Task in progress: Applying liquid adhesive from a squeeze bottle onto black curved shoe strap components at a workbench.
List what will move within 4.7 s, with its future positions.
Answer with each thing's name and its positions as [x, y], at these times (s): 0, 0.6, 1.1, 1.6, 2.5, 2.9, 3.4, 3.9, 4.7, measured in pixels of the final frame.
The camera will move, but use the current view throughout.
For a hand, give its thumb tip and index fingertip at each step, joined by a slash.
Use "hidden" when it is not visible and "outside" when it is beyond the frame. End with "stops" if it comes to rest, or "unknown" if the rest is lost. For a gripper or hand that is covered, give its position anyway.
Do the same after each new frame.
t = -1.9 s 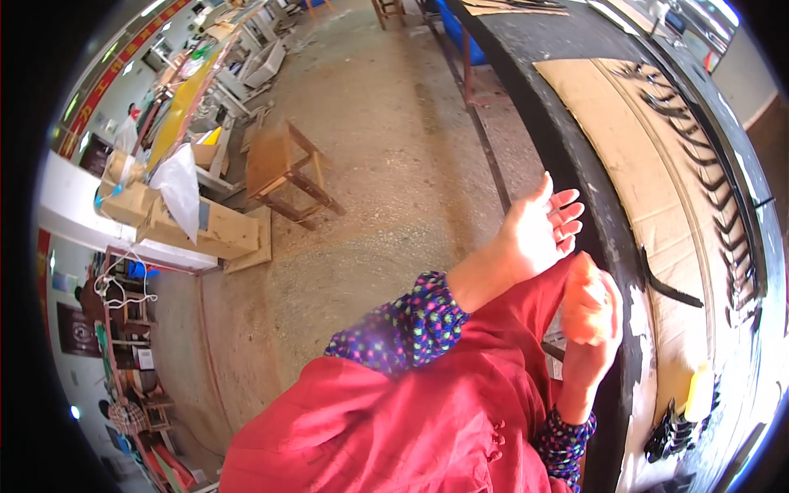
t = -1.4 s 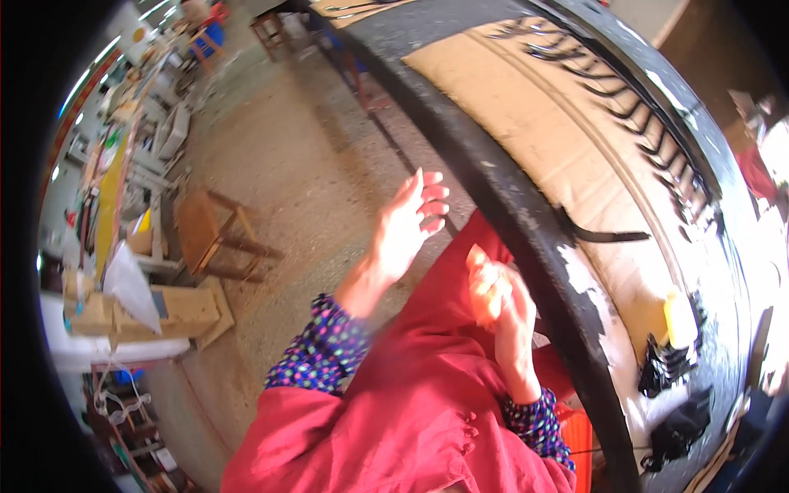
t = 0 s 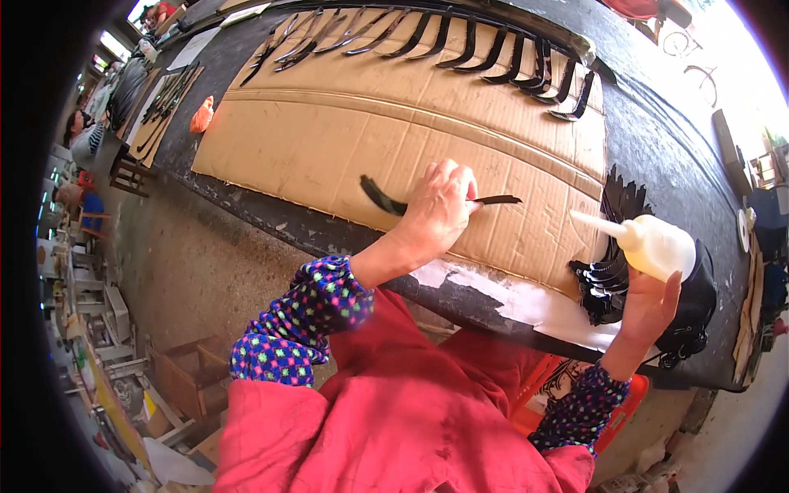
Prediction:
translucent glue squeeze bottle: [653, 245] [646, 306] [652, 342] [645, 347] [634, 360] [633, 362] [636, 353] [634, 352] [629, 349]
black curved shoe strap: [413, 208] [491, 301] [502, 315] [503, 321] [500, 323] stops
left hand: [475, 202]/[465, 190] [487, 296]/[483, 290] [500, 318]/[494, 308] [499, 321]/[495, 314] stops
right hand: [672, 270]/[676, 231] [683, 329]/[670, 267] [679, 377]/[686, 299] [670, 388]/[684, 303] [651, 431]/[676, 318] [647, 433]/[676, 320] [659, 401]/[676, 306] unknown

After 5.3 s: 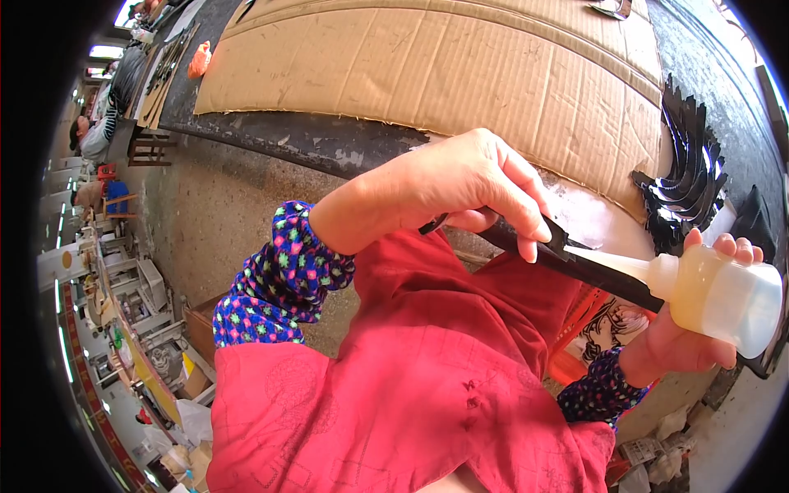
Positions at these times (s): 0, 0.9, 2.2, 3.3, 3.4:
translucent glue squeeze bottle: [718, 296] [708, 298] [704, 265] [696, 267] [694, 268]
right hand: [727, 369]/[746, 246] [725, 360]/[738, 246] [737, 315]/[725, 222] [731, 313]/[714, 223] [728, 316]/[712, 226]

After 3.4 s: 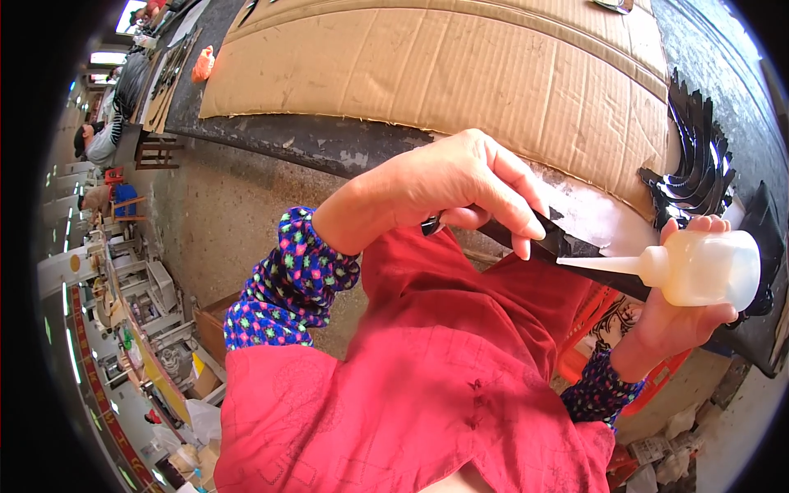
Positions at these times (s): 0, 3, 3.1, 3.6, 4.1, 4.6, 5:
translucent glue squeeze bottle: [701, 267] [720, 260] [720, 259] [717, 297] [720, 305] [736, 307] [749, 276]
black curved shoe strap: hidden hidden hidden hidden [699, 116] [676, 178] [551, 194]
left hand: [533, 227]/[536, 220] [579, 19]/[568, 20] [630, 68]/[614, 63] [680, 143]/[667, 120] [697, 133]/[687, 111] [680, 188]/[685, 170] [546, 203]/[566, 190]
right hand: [735, 317]/[720, 224] [731, 310]/[733, 231] [730, 308]/[734, 233] [723, 343]/[734, 276] [726, 349]/[736, 286] [741, 359]/[753, 278] [758, 361]/[766, 235]

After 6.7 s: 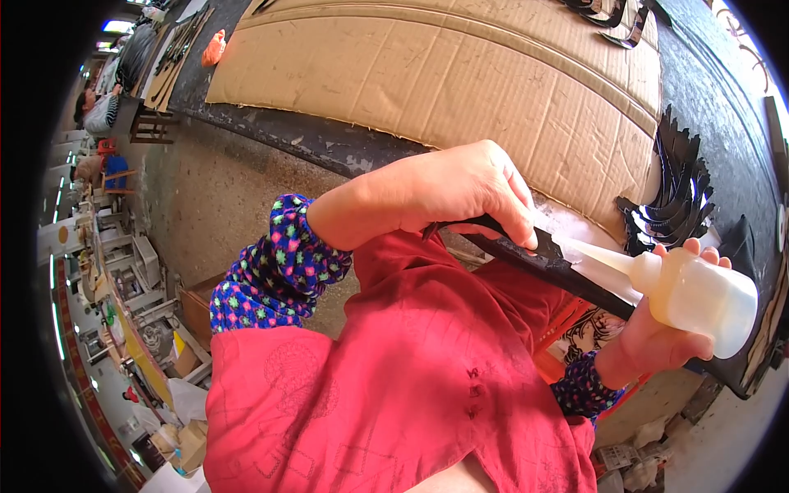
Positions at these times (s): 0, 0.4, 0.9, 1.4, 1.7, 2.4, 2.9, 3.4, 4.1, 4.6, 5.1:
translucent glue squeeze bottle: [695, 297] [694, 296] [693, 294] [693, 298] [690, 300] [681, 301] [685, 294] [687, 298] [686, 301] [682, 302] [679, 301]
black curved shoe strap: [491, 223] [487, 224] [484, 222] [486, 216] [486, 214] [488, 209] [487, 228] [489, 223] [489, 221] [483, 220] [475, 217]

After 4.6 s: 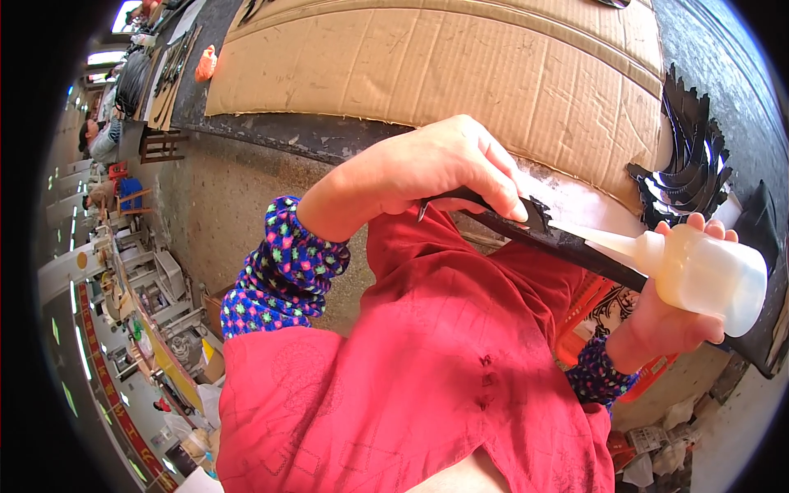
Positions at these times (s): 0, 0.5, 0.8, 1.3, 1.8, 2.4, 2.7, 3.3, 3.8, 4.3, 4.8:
translucent glue squeeze bottle: [704, 276] [701, 275] [699, 266] [691, 246] [696, 213] [672, 158] [673, 168] [676, 163] [713, 346] [717, 341] [739, 312]
black curved shoe strap: [471, 196] [464, 194] [456, 192] [443, 187] [253, 129] outside outside outside stops
black curved shoe strap: hidden hidden hidden hidden hidden hidden hidden hidden [691, 117] [714, 119] [585, 187]
left hand: [531, 213]/[523, 210] [516, 211]/[514, 209] [500, 211]/[503, 204] [484, 204]/[491, 200] [266, 73]/[280, 77] outside outside outside [696, 142]/[678, 118] [722, 130]/[716, 131] [603, 201]/[600, 210]
right hand: [721, 348]/[723, 225] [715, 350]/[721, 226] [715, 320]/[717, 220] [712, 299]/[707, 196] [723, 250]/[712, 180] [694, 180]/[682, 136] [702, 193]/[681, 136] [706, 220]/[688, 142] [704, 389]/[732, 329] [712, 385]/[735, 323] [742, 374]/[761, 281]

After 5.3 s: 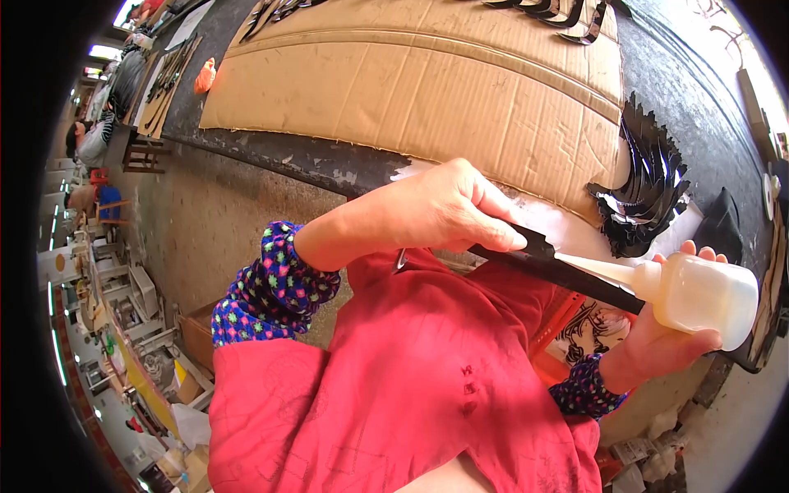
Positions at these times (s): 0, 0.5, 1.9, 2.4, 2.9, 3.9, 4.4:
translucent glue squeeze bottle: [699, 297] [696, 298] [692, 294] [691, 298] [690, 298] [681, 288] [669, 169]
black curved shoe strap: [524, 240] [523, 241] [526, 253] [526, 247] [527, 246] [522, 229] [443, 3]
left hand: [523, 246]/[526, 240] [517, 246]/[519, 242] [518, 257]/[518, 256] [517, 251]/[519, 249] [515, 247]/[517, 243] [510, 226]/[513, 230] outside
right hand: [719, 350]/[719, 258] [715, 346]/[715, 252] [714, 339]/[710, 246] [714, 341]/[707, 252] [710, 342]/[705, 252] [698, 325]/[694, 244] [698, 192]/[676, 145]

